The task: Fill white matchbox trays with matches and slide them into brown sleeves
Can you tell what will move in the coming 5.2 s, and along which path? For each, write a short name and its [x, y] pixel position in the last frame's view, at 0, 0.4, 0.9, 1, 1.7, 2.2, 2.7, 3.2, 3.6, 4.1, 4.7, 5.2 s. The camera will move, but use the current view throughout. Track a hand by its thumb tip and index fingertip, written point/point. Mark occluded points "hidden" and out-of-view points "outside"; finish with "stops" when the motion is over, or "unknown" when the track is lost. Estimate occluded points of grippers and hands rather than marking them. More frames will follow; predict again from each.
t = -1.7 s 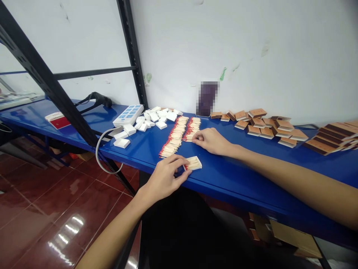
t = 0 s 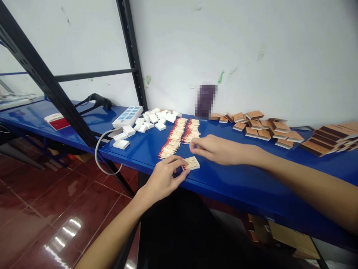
red-tipped match: hidden hidden hidden hidden [190, 146] [188, 163] hidden hidden hidden hidden hidden hidden
left hand: [189, 171]/[190, 167] [189, 172]/[190, 165] [189, 172]/[190, 165] [188, 172]/[190, 165] [188, 172]/[190, 164] [188, 171]/[189, 158] [188, 172]/[190, 164] [188, 172]/[190, 165] [187, 170]/[187, 152] [189, 171]/[191, 167] [189, 172]/[191, 164] [189, 172]/[190, 163]
right hand: [192, 151]/[195, 155] [192, 142]/[192, 144] [194, 142]/[194, 145] [194, 142]/[194, 145] [193, 144]/[195, 148] [192, 166]/[197, 170] [194, 142]/[194, 145] [193, 143]/[195, 146] [195, 157]/[199, 160] [196, 144]/[196, 144] stops

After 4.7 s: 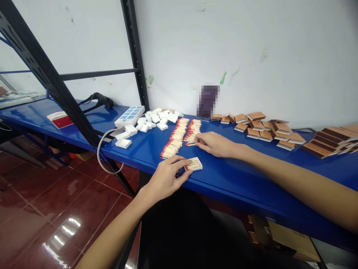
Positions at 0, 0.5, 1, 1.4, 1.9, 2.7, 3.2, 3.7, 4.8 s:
brown matchbox sleeve: [286, 145] [286, 145] [286, 145] [286, 145] [286, 145] [286, 145] [286, 145] hidden [240, 158]
red-tipped match: [191, 145] [191, 145] [193, 148] [191, 163] hidden hidden hidden hidden hidden
left hand: [191, 171]/[193, 164] [191, 172]/[192, 163] [190, 171]/[192, 156] [190, 170]/[194, 163] [191, 171]/[195, 165] [191, 171]/[193, 158] [190, 171]/[190, 159] [190, 170]/[192, 163] [198, 165]/[198, 152]
right hand: [197, 144]/[198, 146] [198, 144]/[199, 147] [198, 148]/[202, 150] [196, 164]/[199, 166] [196, 144]/[195, 146] [193, 144]/[195, 147] [194, 160]/[197, 165] [255, 139]/[250, 137] [223, 172]/[220, 169]

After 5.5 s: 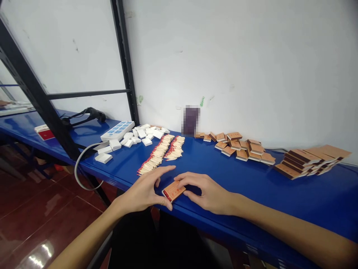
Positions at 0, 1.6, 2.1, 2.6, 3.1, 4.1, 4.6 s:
brown matchbox sleeve: [174, 191] [290, 167] [285, 171] stops
white matchbox tray: [103, 158] [104, 157] [117, 156] [169, 190] [167, 188] [165, 179] [167, 180]
red-tipped match: hidden hidden hidden [170, 162] [171, 163] [165, 180] hidden
left hand: [175, 209]/[174, 168] [110, 156]/[107, 151] [120, 157]/[118, 155] [180, 199]/[178, 174] [164, 193]/[168, 175] [161, 186]/[163, 171] [162, 186]/[165, 180]
right hand: [185, 192]/[177, 190] [287, 171]/[287, 168] [252, 180]/[248, 178] [174, 163]/[171, 162] [174, 164]/[174, 166] [172, 176]/[174, 181] [179, 159]/[178, 161]

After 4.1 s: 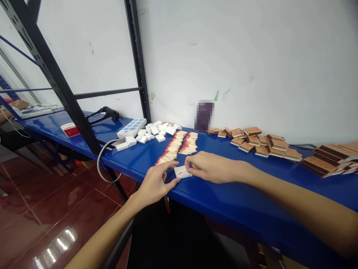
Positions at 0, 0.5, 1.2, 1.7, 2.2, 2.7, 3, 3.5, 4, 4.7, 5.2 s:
red-tipped match: hidden hidden hidden hidden [187, 160] [186, 171] hidden hidden hidden hidden hidden
red-tipped match: hidden hidden hidden hidden [186, 157] [186, 157] [186, 157] [189, 160] [184, 164] hidden hidden
left hand: [178, 178]/[179, 164] [179, 178]/[182, 173] [179, 178]/[182, 173] [180, 179]/[182, 172] [179, 179]/[181, 169] [178, 177]/[180, 165] [178, 178]/[179, 166] [178, 178]/[180, 166] [178, 178]/[180, 164] [179, 178]/[181, 168] [179, 179]/[180, 169]
right hand: [189, 169]/[191, 174] [194, 153]/[193, 156] [189, 155]/[190, 161] [188, 154]/[188, 160] [193, 161]/[193, 165] [191, 171]/[189, 174] [193, 156]/[191, 158] [195, 163]/[197, 166] [194, 166]/[196, 168] [190, 155]/[189, 158] [190, 155]/[189, 159]

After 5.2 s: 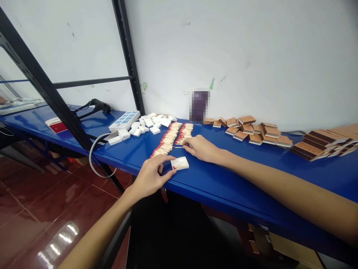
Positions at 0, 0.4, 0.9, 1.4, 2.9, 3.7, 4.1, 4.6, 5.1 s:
red-tipped match: hidden hidden hidden hidden hidden hidden [181, 146] [182, 149] [178, 162]
left hand: [175, 171]/[176, 161] [175, 170]/[176, 160] [175, 170]/[176, 160] [175, 170]/[176, 160] [176, 171]/[178, 164] [175, 174]/[183, 167] [175, 173]/[183, 164] [174, 174]/[186, 163] [176, 172]/[180, 166]
right hand: [185, 147]/[184, 150] [184, 147]/[184, 151] [184, 149]/[180, 148] [185, 147]/[184, 150] [184, 153]/[188, 157] [185, 147]/[183, 150] [185, 147]/[185, 150] [186, 147]/[189, 152] [181, 159]/[182, 164]

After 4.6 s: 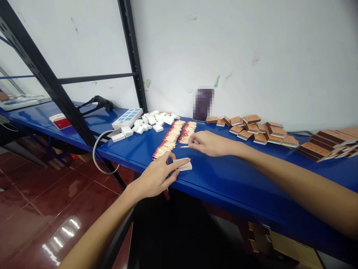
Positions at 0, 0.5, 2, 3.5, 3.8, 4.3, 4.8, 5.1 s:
red-tipped match: [185, 147] [182, 160] hidden hidden hidden hidden hidden hidden
left hand: [177, 171]/[189, 161] [179, 169]/[183, 164] [178, 169]/[183, 165] [178, 169]/[182, 161] [178, 169]/[180, 153] [178, 169]/[180, 158] [178, 169]/[181, 158] [178, 169]/[180, 154]
right hand: [190, 145]/[192, 149] [184, 157]/[186, 161] [189, 145]/[190, 149] [189, 149]/[191, 153] [190, 146]/[190, 148] [192, 148]/[186, 149] [191, 154]/[194, 156] [191, 151]/[195, 153]

